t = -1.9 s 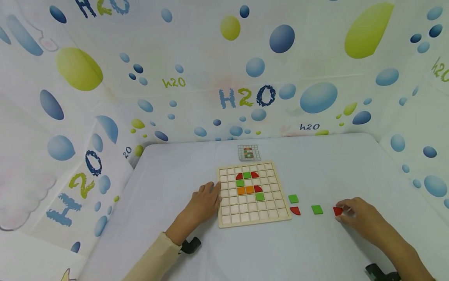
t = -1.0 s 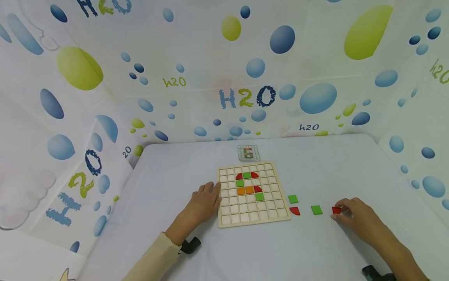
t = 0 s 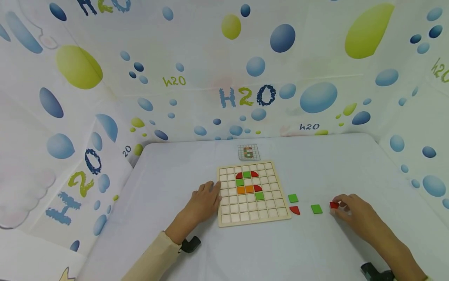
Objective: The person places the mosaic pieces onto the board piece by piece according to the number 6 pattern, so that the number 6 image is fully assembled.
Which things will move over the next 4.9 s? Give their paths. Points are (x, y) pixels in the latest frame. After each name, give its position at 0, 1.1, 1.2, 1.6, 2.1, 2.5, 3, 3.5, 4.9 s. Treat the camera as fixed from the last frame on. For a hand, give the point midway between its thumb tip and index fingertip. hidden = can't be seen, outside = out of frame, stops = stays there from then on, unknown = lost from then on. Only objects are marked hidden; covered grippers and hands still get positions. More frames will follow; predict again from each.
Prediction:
red quarter-circle mosaic tile: (334, 205) (287, 194) (282, 195) (268, 200) (263, 204) stops
right hand: (327, 208) (279, 198) (275, 198) (261, 204) (256, 208) (256, 209) (255, 209) stops

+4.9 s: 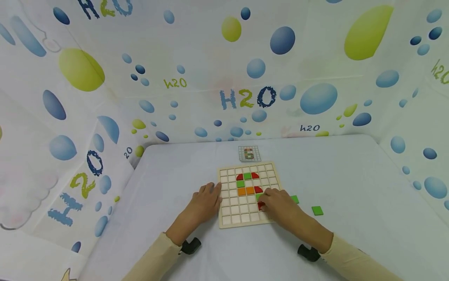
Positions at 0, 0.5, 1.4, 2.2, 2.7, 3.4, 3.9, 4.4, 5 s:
green square mosaic tile: (317, 210) (317, 210) (317, 210) (318, 210) (317, 210) (308, 202) (289, 195) (272, 194) (261, 199)
right hand: (256, 207) (279, 195) (311, 210) (311, 213) (310, 212) (302, 204) (283, 198) (267, 197) (256, 201)

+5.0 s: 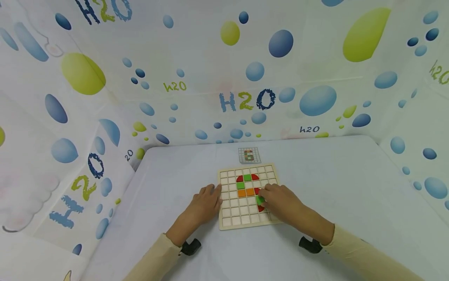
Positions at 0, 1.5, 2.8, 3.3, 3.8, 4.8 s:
green square mosaic tile: (261, 201) (252, 206) stops
right hand: (256, 203) (247, 209) (248, 211) (248, 212) (250, 210) (286, 206)

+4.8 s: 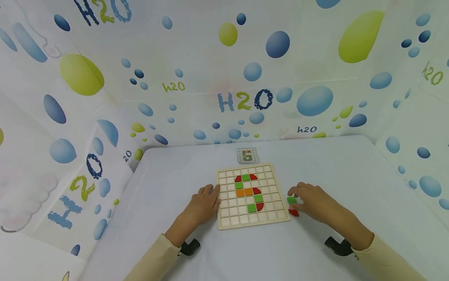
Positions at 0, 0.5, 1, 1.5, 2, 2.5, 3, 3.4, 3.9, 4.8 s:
red quarter-circle mosaic tile: (294, 212) (294, 212) (293, 211) (293, 210) (292, 209) (283, 201) (269, 197) (259, 200) (249, 203) (243, 207)
right hand: (284, 205) (288, 214) (287, 217) (287, 216) (287, 212) (277, 205) (263, 201) (252, 203) (244, 208) (237, 212)

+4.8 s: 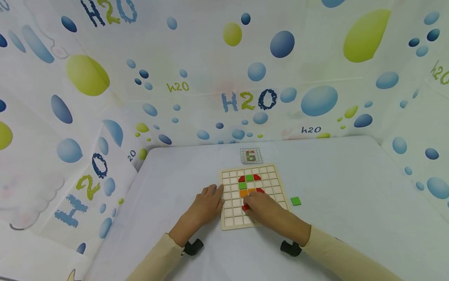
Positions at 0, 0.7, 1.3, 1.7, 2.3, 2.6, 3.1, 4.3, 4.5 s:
right hand: (241, 212) (241, 213) (242, 212) (242, 211) (258, 196) (274, 187) (289, 197) (291, 203) (291, 203)

